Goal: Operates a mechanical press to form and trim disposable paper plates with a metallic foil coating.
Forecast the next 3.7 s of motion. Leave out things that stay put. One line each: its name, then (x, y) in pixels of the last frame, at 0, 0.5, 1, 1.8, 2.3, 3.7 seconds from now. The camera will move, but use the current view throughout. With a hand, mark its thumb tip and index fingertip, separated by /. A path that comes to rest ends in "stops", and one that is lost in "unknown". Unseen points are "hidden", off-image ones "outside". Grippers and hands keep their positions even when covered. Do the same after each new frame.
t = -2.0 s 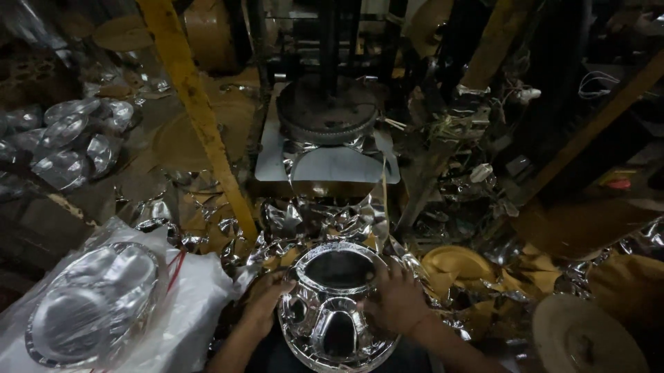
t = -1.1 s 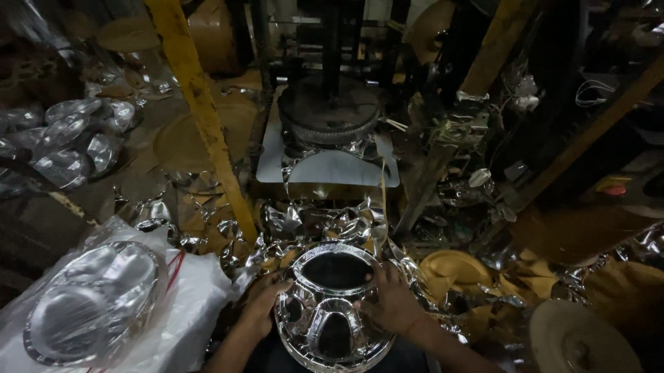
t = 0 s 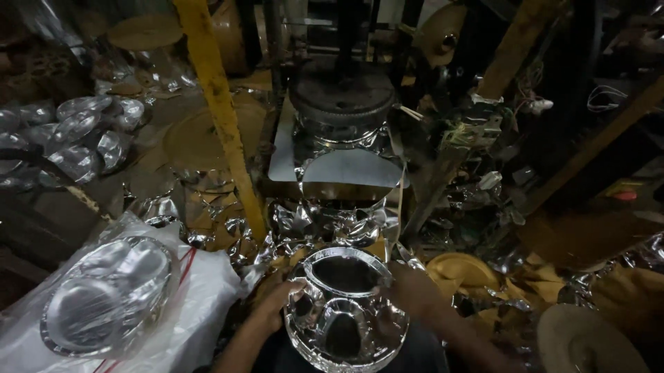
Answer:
foil compartment plate: (342, 133) (337, 130) (348, 228) hidden hidden hidden
right hand: (374, 288)/(383, 271) (341, 186)/(337, 157) (343, 286)/(334, 263) (369, 290)/(382, 262) (372, 283)/(388, 250) (365, 289)/(392, 247)

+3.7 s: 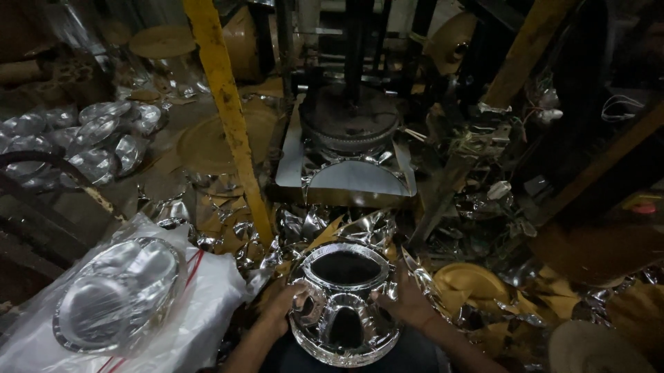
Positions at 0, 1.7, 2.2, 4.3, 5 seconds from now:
stack of foil paper plates: (344, 305) hidden (340, 321) (348, 308) (347, 302)
foil compartment plate: hidden (334, 151) (362, 290) hidden hidden
foil sheet trimming scrap: hidden hidden (334, 199) (334, 199) (379, 197)
right hand: (370, 295)/(397, 254) (331, 194)/(331, 169) (363, 339)/(352, 319) outside/(326, 359) (399, 247)/(408, 212)

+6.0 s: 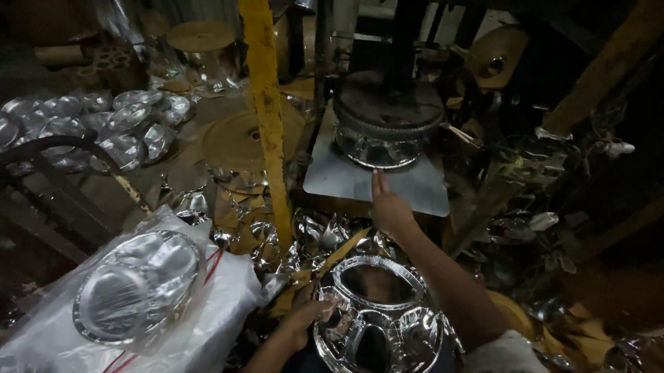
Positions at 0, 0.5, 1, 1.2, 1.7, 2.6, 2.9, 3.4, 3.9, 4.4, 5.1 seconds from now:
foil compartment plate: (378, 146) (394, 217) (372, 313) hidden hidden hidden hidden hidden hidden hidden hidden
foil compartment plate: hidden hidden hidden hidden hidden hidden hidden hidden hidden (387, 147) (384, 161)
left hand: (333, 304)/(320, 285) (323, 285)/(323, 287) (328, 297)/(329, 290) (324, 304)/(322, 289) (322, 293)/(323, 296) (321, 293)/(322, 296) (322, 293)/(324, 294) (323, 292)/(322, 296) (323, 292)/(325, 295) (323, 292)/(325, 295) (326, 288)/(330, 295)
right hand: (373, 213)/(378, 172) (379, 269)/(377, 250) (394, 348)/(393, 325) (424, 302)/(418, 305) (422, 294)/(415, 303) (418, 300)/(418, 310) (418, 301)/(417, 305) (417, 300)/(422, 304) (416, 302)/(419, 305) (416, 300)/(419, 305) (392, 219)/(399, 184)

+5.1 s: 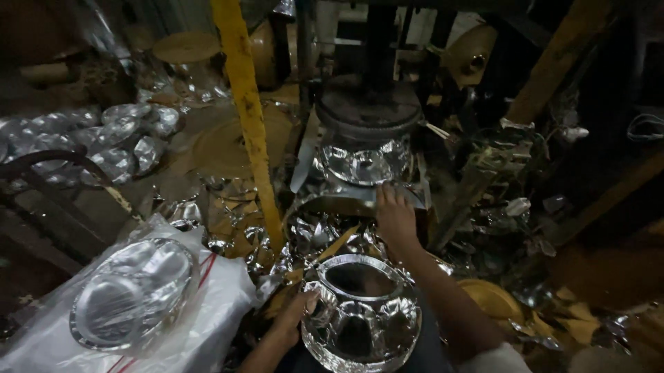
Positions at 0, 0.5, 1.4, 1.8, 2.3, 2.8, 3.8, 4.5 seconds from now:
stack of foil paper plates: (361, 313) (356, 328) (358, 317) (359, 318) (359, 317) (359, 317) (360, 316) (364, 314)
foil compartment plate: (365, 162) (372, 251) hidden hidden hidden hidden hidden hidden
left hand: (317, 289)/(322, 295) (305, 283)/(316, 286) (312, 296)/(313, 287) (310, 281)/(322, 284) (297, 277)/(319, 282) (297, 278)/(318, 284) (296, 273)/(313, 285) (317, 283)/(328, 285)
right hand: (377, 217)/(381, 182) (369, 308)/(366, 295) (398, 302)/(422, 278) (391, 304)/(396, 296) (391, 301)/(397, 298) (390, 300)/(403, 298) (393, 305)/(402, 299) (372, 201)/(373, 174)

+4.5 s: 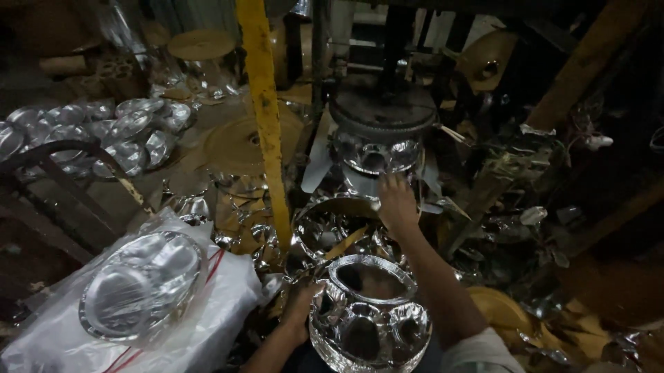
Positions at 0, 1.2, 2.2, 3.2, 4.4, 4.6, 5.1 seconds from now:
stack of foil paper plates: (369, 316) (367, 326) (364, 314) (364, 318) (371, 326) (370, 328) (366, 333)
foil compartment plate: (378, 153) (374, 304) hidden hidden hidden hidden hidden
foil compartment plate: hidden hidden hidden hidden (384, 151) (381, 165) (382, 302)
left hand: (323, 282)/(334, 285) (315, 276)/(327, 280) (320, 282)/(327, 281) (321, 283)/(330, 286) (320, 310)/(318, 278) (320, 315)/(319, 283) (306, 280)/(313, 288)
right hand: (381, 203)/(383, 175) (381, 370)/(372, 344) (400, 320)/(418, 290) (400, 325)/(422, 294) (385, 209)/(389, 194) (379, 210)/(383, 178) outside/(370, 360)

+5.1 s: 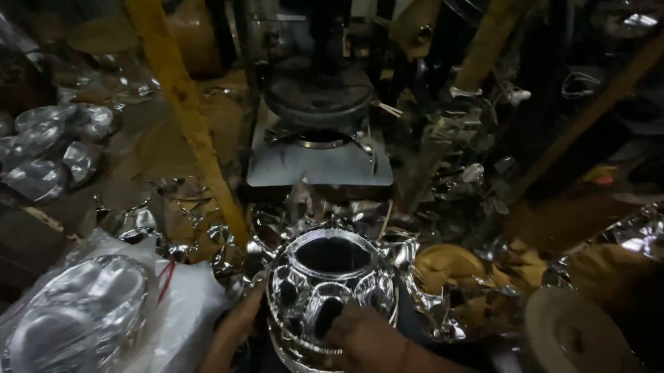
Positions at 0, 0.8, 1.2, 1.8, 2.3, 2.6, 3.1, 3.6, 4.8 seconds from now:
stack of foil paper plates: (332, 316) (329, 304) (330, 302) (357, 272) (389, 274) (388, 276) (377, 272) (373, 274) (324, 317)
left hand: (264, 278)/(274, 284) (275, 288)/(278, 284) (276, 292)/(277, 293) (322, 315)/(306, 262) (380, 333)/(356, 258) (371, 333)/(366, 319) (363, 330)/(359, 309) (362, 332)/(360, 312) (251, 349)/(253, 314)
right hand: (336, 358)/(332, 344) (367, 286)/(385, 256) (372, 263)/(374, 257) (390, 241)/(373, 243) (396, 247)/(367, 257) (395, 246)/(366, 258) (394, 245)/(364, 261) (398, 248)/(370, 256) (325, 196)/(324, 173)

